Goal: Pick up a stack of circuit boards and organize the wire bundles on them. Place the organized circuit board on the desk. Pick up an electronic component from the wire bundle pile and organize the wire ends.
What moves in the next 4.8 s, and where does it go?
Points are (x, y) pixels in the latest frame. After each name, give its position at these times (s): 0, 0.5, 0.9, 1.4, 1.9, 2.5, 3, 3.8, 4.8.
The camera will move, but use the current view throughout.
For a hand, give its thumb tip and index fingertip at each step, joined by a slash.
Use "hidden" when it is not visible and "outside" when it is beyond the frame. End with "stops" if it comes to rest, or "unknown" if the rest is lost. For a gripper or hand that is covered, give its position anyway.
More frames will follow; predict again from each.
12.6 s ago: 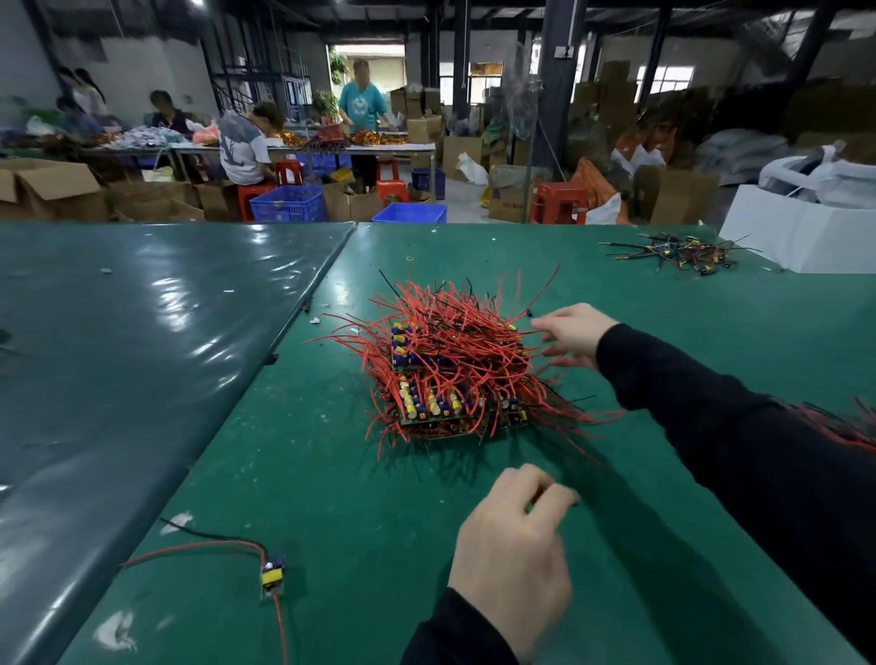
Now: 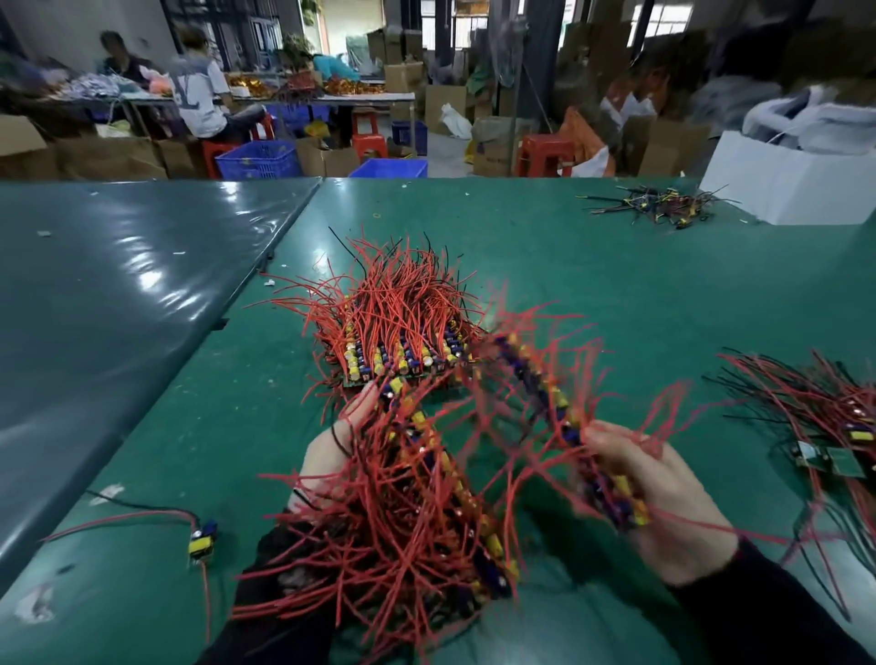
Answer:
narrow circuit board strip with red wires: hidden hidden hidden (589, 407) (555, 416) (541, 411) (531, 450) (582, 471) (576, 457)

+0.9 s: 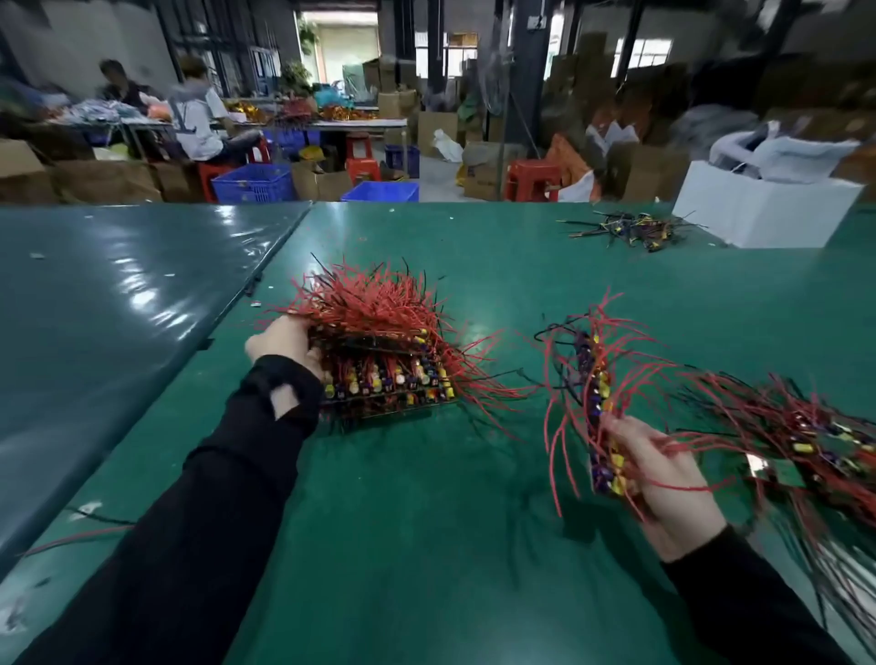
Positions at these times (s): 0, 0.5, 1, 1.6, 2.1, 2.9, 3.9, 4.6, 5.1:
narrow circuit board strip with red wires: hidden (543, 423) (509, 431) (498, 426) (495, 464) (538, 483) (534, 471) (571, 458) (582, 449)

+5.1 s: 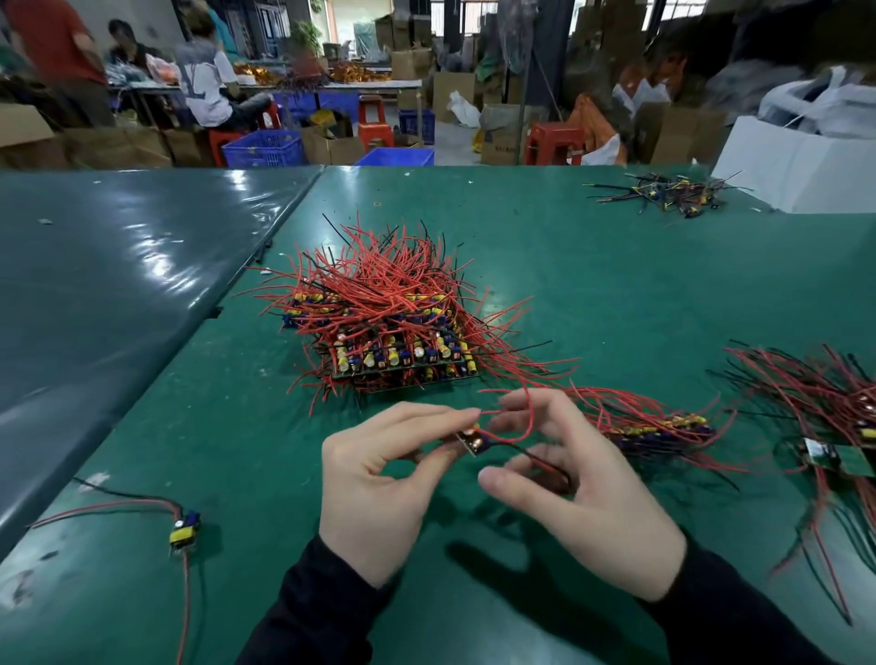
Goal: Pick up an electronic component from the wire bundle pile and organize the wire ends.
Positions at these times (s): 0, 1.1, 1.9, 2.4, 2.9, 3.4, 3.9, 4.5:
small circuit module with red and black wires: (474, 440) (465, 469) (506, 486) (506, 517) (529, 514) (524, 532) (526, 532) (494, 534)
left hand: (458, 438)/(479, 408) (461, 433)/(462, 451) (495, 462)/(509, 445) (506, 503)/(506, 457) (535, 479)/(514, 454) (569, 512)/(535, 472) (546, 488)/(545, 472) (449, 430)/(469, 415)
right hand: (475, 476)/(492, 418) (482, 493)/(510, 445) (485, 491)/(476, 504) (472, 489)/(473, 523) (488, 522)/(509, 559) (508, 526)/(510, 552) (189, 589)/(217, 606) (449, 501)/(468, 553)

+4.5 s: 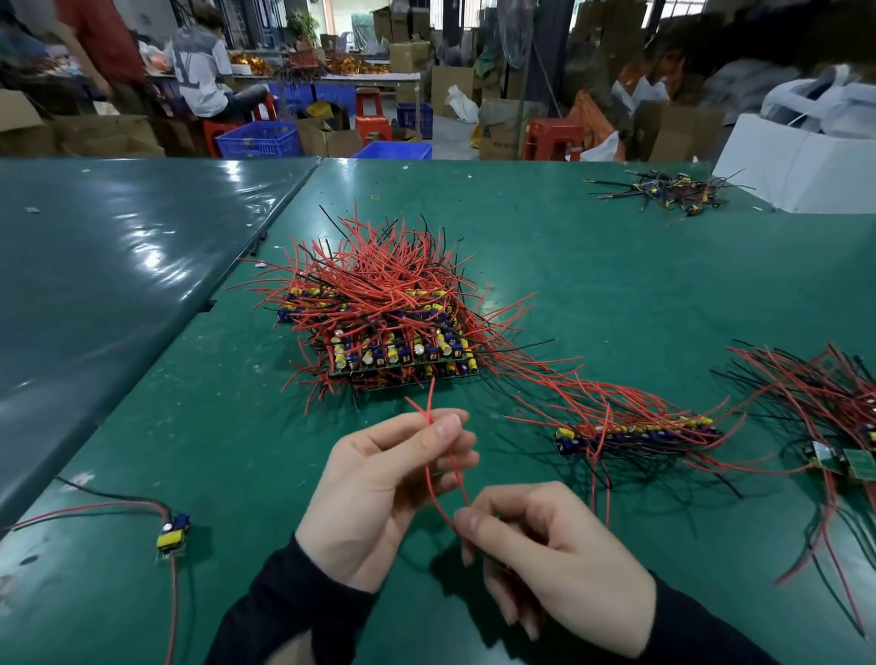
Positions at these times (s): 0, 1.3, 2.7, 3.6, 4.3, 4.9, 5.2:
left hand: (453, 434)/(473, 418) (461, 440)/(467, 429) (484, 473)/(498, 443) (497, 444)/(490, 450) (493, 460)/(481, 463) (448, 441)/(453, 431) (453, 438)/(450, 431)
right hand: (451, 508)/(471, 564) (468, 503)/(483, 557) (472, 498)/(489, 539) (467, 524)/(492, 527) (478, 544)/(508, 556) (448, 530)/(473, 588) (455, 530)/(479, 583)

